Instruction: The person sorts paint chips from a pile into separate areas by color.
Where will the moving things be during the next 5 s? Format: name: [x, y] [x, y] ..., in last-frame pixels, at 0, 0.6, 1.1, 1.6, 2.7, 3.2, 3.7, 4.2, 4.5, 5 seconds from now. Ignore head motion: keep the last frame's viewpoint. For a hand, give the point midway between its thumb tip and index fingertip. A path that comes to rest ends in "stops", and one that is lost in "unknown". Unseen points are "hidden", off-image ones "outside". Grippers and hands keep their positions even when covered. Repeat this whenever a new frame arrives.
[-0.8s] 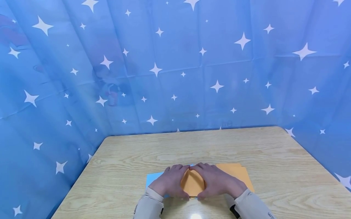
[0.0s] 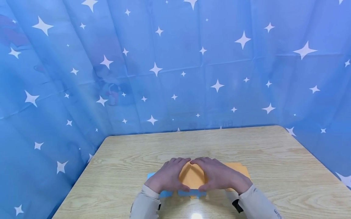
orange paint chip: [193, 175] [202, 165] [220, 163] [237, 170] [243, 182] [235, 178] stops
blue paint chip: [191, 192] [191, 192] [191, 192] [191, 192] [191, 192] [191, 192] [191, 192] [191, 192] [185, 185] [183, 183]
left hand: [195, 174] [205, 164] [221, 162] [236, 169] [241, 183] [216, 173] [190, 174] [191, 183] [192, 184] [194, 184]
right hand: [198, 176] [209, 166] [229, 164] [244, 171] [247, 186] [234, 179] [214, 170] [200, 179] [199, 185] [199, 186]

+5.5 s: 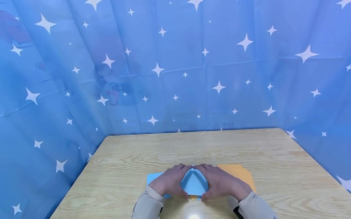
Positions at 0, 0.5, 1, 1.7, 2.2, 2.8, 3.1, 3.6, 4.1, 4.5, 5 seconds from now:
blue paint chip: [194, 182] [193, 175] [178, 175] [149, 176] [145, 181] [143, 183] [145, 183] [151, 183] stops
orange paint chip: [193, 197] [193, 197] [193, 197] [193, 197] [193, 197] [193, 197] [193, 197] [193, 197] [193, 197] [197, 181] [197, 183]
left hand: [195, 182] [193, 176] [179, 172] [160, 177] [154, 184] [155, 188] [155, 187] [166, 181] [188, 174] [200, 183] [198, 185]
right hand: [201, 183] [200, 175] [187, 172] [168, 176] [161, 183] [161, 189] [165, 187] [188, 175] [199, 177] [202, 183] [203, 183]

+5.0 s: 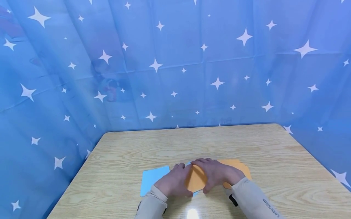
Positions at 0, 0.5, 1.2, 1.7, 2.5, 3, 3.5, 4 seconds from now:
orange paint chip: [196, 178] [194, 178] [203, 168] [220, 168] [238, 174] [236, 178] [236, 174] [236, 174]
left hand: [197, 180] [195, 179] [201, 167] [221, 165] [242, 175] [243, 181] [223, 174] [189, 165]
right hand: [202, 179] [201, 178] [209, 166] [226, 166] [248, 177] [248, 183] [241, 175] [220, 167]

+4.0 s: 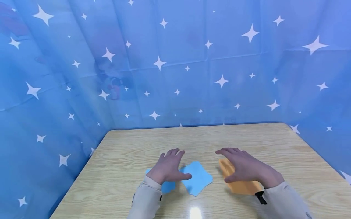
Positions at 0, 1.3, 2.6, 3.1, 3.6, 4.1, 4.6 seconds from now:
blue paint chip: [196, 178] [197, 176] [190, 168] [165, 167] [154, 178] [157, 183] [155, 178]
left hand: [193, 164] [199, 178] [188, 173] [166, 171] [155, 181] [163, 184] [195, 177]
right hand: [224, 167] [205, 178] [196, 170] [174, 167] [163, 180] [167, 182] [202, 168]

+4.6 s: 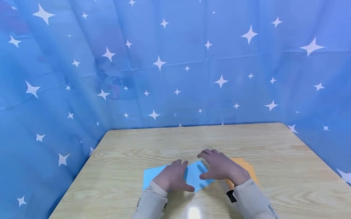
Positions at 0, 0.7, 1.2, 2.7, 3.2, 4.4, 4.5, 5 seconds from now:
blue paint chip: [196, 176] [208, 179] [211, 179] [211, 164] [207, 165] [167, 172] [165, 174] [160, 182]
left hand: [195, 176] [206, 183] [205, 182] [200, 171] [196, 172] [164, 178] [162, 179] [159, 186]
right hand: [202, 167] [209, 180] [210, 183] [208, 169] [204, 170] [171, 175] [169, 177] [167, 185]

